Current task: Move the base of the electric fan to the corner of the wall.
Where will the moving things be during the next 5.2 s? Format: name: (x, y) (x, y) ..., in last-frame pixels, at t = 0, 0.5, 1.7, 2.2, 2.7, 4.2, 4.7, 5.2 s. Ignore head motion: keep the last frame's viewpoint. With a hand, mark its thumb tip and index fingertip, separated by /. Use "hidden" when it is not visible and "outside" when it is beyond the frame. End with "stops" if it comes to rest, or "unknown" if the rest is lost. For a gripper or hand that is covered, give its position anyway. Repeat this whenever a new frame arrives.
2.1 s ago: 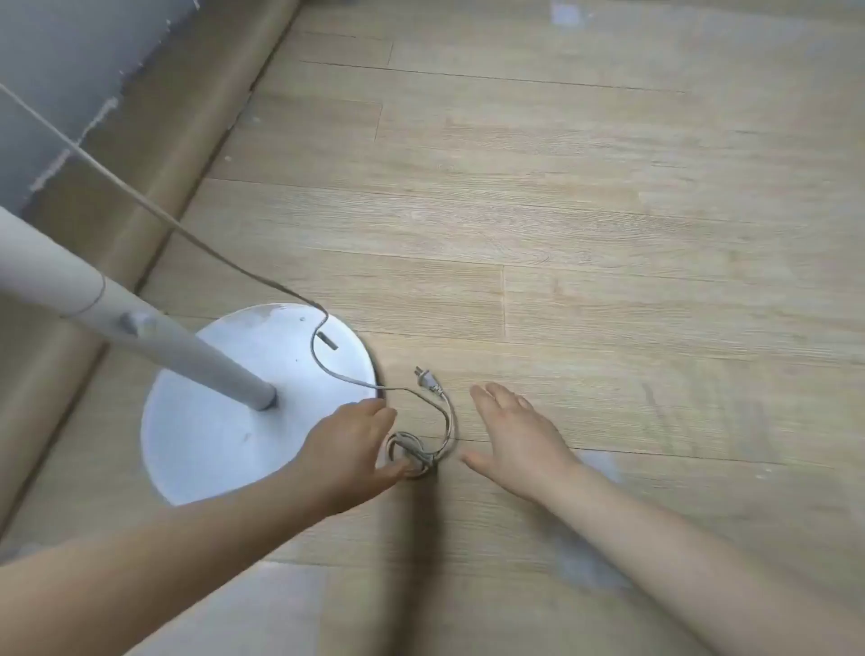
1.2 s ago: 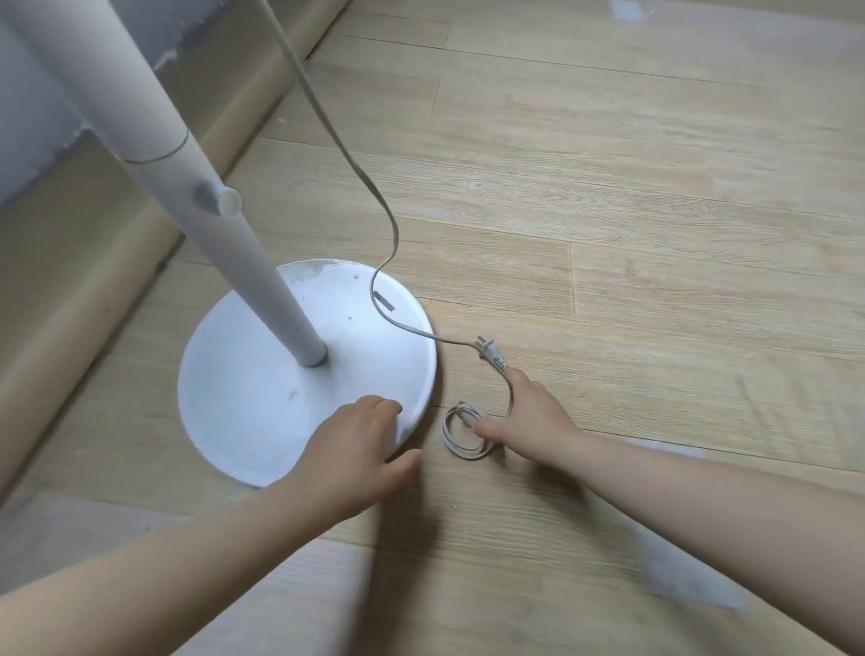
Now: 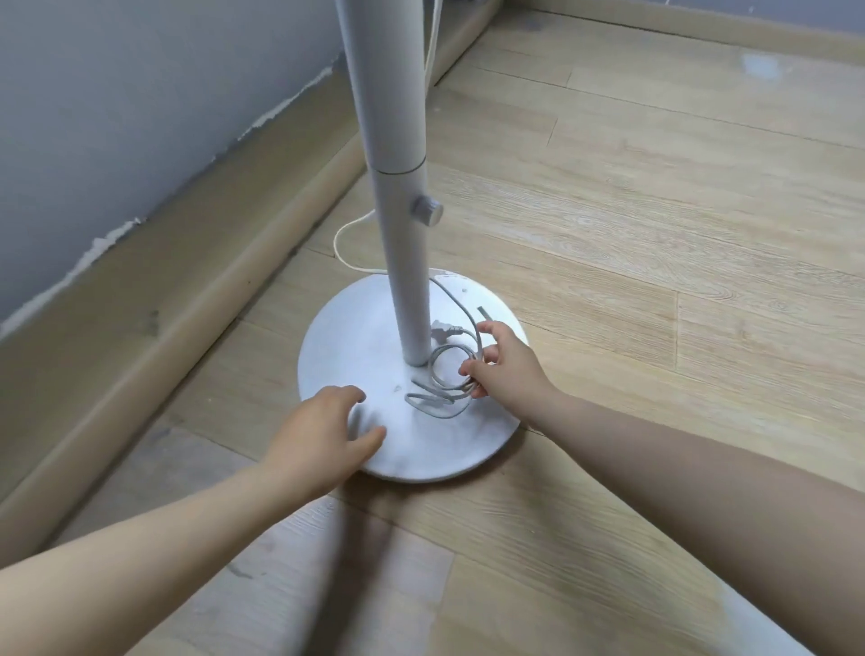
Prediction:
white pedestal fan: (416, 344) (416, 344) (417, 351) (412, 347) (397, 329) hidden hidden hidden
coiled power cord with plug: (451, 375) (451, 383) (451, 383) (446, 380) (430, 368) hidden hidden hidden
left hand: (382, 421)/(363, 387) (358, 406)/(317, 366) (357, 369)/(308, 369) (356, 364)/(312, 372) (333, 346)/(303, 343) unknown
right hand: (468, 361)/(476, 326) (471, 389)/(505, 339) (479, 340)/(519, 348) (479, 335)/(516, 345) (463, 315)/(482, 327) unknown

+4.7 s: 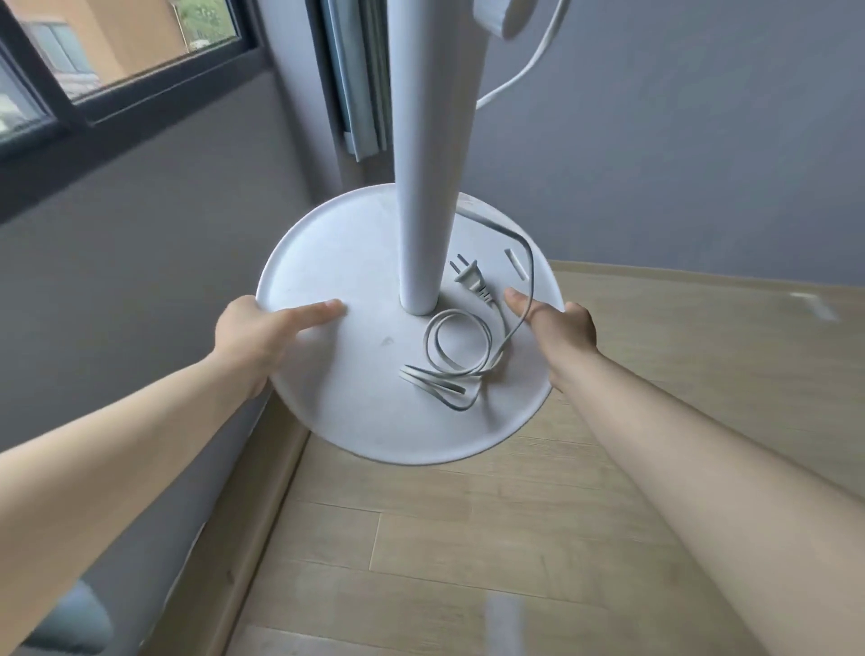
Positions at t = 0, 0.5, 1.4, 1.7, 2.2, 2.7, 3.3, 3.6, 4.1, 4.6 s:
white pedestal fan: (419, 298) (507, 261) (568, 198) (624, 162) (682, 139) (715, 104) (758, 106) (806, 93) (848, 85) outside
coiled power cord with plug: (457, 352) (547, 411) (559, 405) (589, 373) (674, 296) (711, 239) (665, 233) (731, 220) outside (810, 173)
left hand: (340, 299)/(306, 313) (424, 259)/(384, 270) (506, 182)/(477, 195) (568, 149)/(536, 162) (631, 124)/(600, 138) (669, 90)/(637, 105) (717, 88)/(687, 101) (764, 79)/(733, 91) (811, 69)/(776, 86) (845, 56)/(816, 73)
right hand: (512, 283)/(545, 299) (615, 260)/(639, 291) (648, 203)/(662, 234) (706, 166)/(719, 195) (757, 142)/(765, 168) (784, 110)/(793, 125) (826, 107)/(831, 130) outside outside outside

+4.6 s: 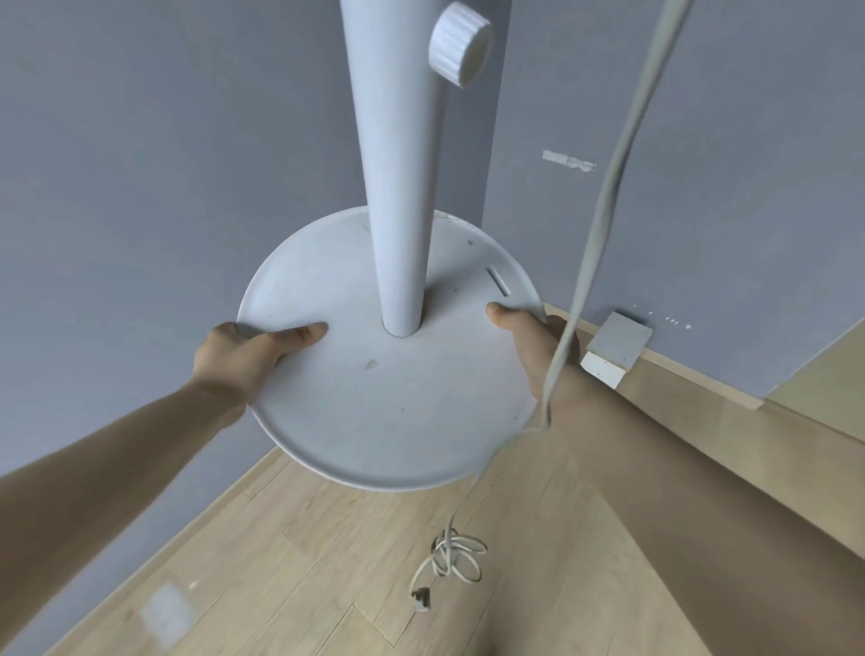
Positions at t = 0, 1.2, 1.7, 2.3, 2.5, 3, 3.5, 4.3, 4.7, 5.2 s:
white pedestal fan: (401, 319) (469, 180) (479, 148) (506, 119) (512, 113) (519, 115) (514, 110) (509, 102) (509, 106) (509, 118)
coiled power cord with plug: (456, 556) (548, 263) (495, 256) (525, 206) (556, 182) (576, 168) (534, 173) (571, 139) (572, 139) (552, 153)
left hand: (325, 329)/(297, 327) (431, 173)/(405, 189) (443, 142)/(420, 152) (483, 109)/(455, 127) (492, 107)/(464, 125) (500, 107)/(471, 127) (500, 102)/(471, 122) (500, 102)/(478, 119) (503, 104)/(480, 123) (504, 116)/(487, 132)
right hand: (489, 303)/(510, 324) (522, 170)/(534, 194) (530, 138)/(544, 158) (547, 110)/(556, 130) (552, 103)/(564, 118) (554, 107)/(566, 117) (545, 101)/(553, 113) (530, 92)/(533, 102) (527, 95)/(530, 106) (524, 106)/(526, 117)

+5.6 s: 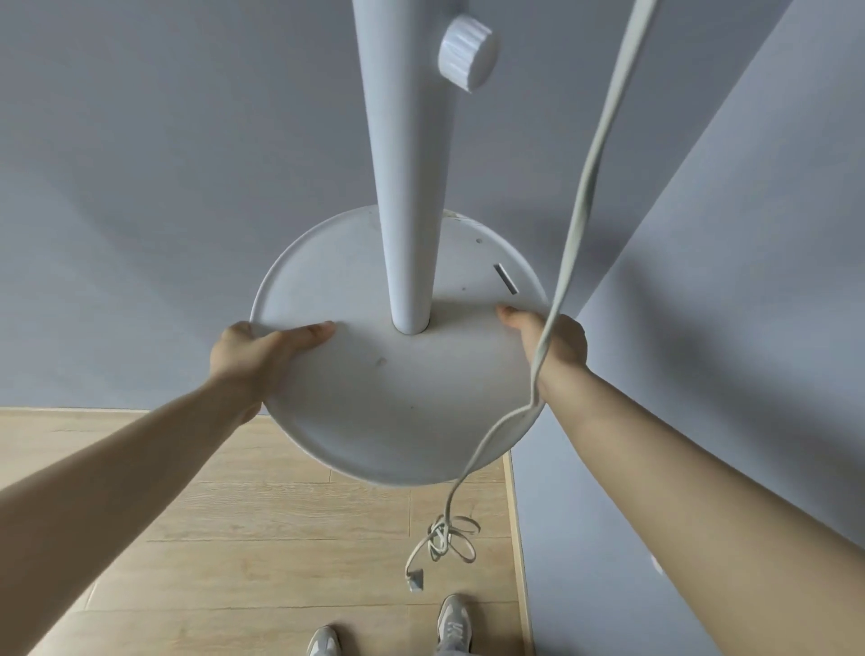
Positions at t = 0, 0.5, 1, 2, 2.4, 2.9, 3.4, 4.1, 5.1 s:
white pedestal fan: (411, 317) (438, 335) (430, 374) (423, 424) (420, 447) (419, 470) (422, 481) (422, 490) (411, 484)
coiled power cord with plug: (450, 537) (560, 448) (530, 489) (494, 508) (476, 520) (466, 536) (464, 548) (457, 546) (433, 531)
left hand: (328, 325)/(293, 331) (377, 356)/(336, 364) (371, 395)/(346, 397) (380, 440)/(353, 438) (382, 461)/(356, 459) (388, 484)/(364, 477) (391, 494)/(368, 490) (396, 500)/(375, 500) (387, 492)/(368, 493)
right hand: (503, 300)/(525, 322) (516, 312)/(536, 329) (503, 354)/(522, 371) (480, 411)/(494, 421) (468, 436)/(481, 444) (459, 462)/(471, 467) (458, 474)/(468, 481) (450, 482)/(457, 484) (439, 477)/(446, 478)

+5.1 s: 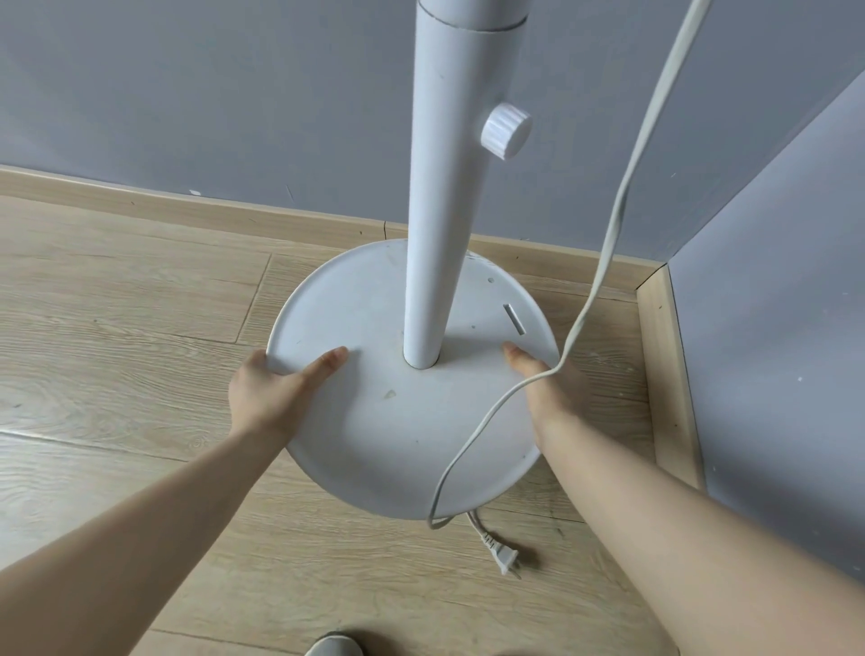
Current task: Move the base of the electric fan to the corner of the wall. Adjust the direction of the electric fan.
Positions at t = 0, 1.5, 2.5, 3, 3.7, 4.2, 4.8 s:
coiled power cord with plug: (476, 523) (476, 523) (476, 523) (480, 467) (507, 476) (582, 467) (588, 454)
left hand: (342, 351)/(304, 359) (347, 359)/(311, 375) (344, 346)/(316, 375) (347, 348)/(318, 372) (347, 348)/(319, 373) stops
right hand: (502, 345)/(518, 355) (478, 348)/(496, 361) (496, 349)/(512, 372) (496, 445)/(503, 414) (510, 470)/(526, 464) (588, 461)/(607, 468) (506, 372)/(510, 385)

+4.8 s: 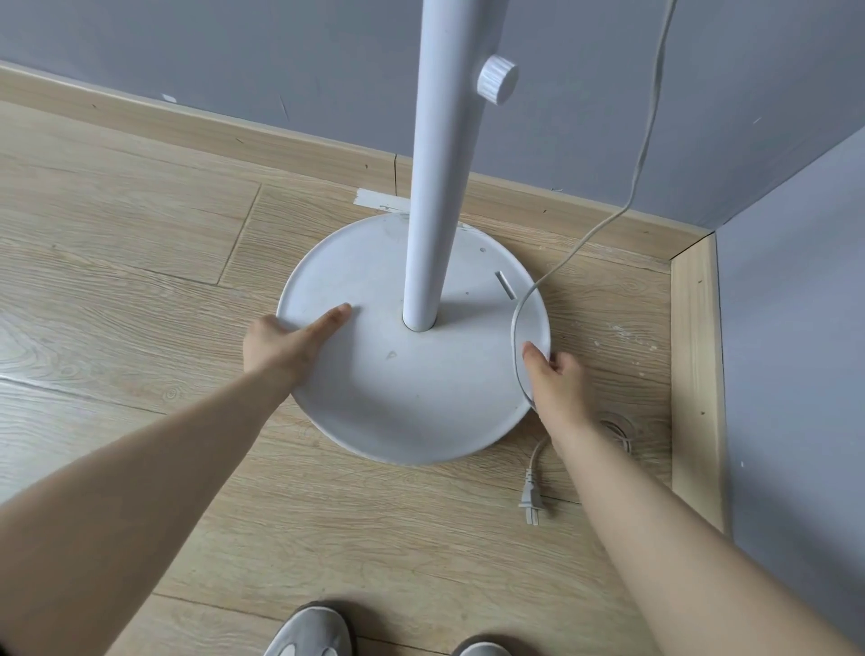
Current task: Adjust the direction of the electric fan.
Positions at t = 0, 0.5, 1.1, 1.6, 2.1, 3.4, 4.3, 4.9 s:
white pedestal fan: (420, 314) (420, 317) (417, 318) (414, 319) (410, 319) (421, 334) (502, 342) (570, 332)
coiled power cord with plug: (611, 436) (611, 436) (611, 436) (611, 436) (611, 436) (611, 436) (672, 545) (679, 550)
left hand: (347, 303)/(315, 332) (348, 308)/(315, 333) (348, 310)/(292, 330) (367, 332)/(289, 330) (447, 346)/(380, 288) (436, 289)/(409, 303) (532, 299)/(513, 304) (609, 293)/(596, 298)
right hand: (523, 342)/(524, 356) (516, 349)/(525, 368) (518, 349)/(530, 364) (518, 349)/(530, 362) (514, 355)/(524, 367) (482, 436)/(515, 411) (564, 456)/(601, 471) (589, 434)/(658, 410)

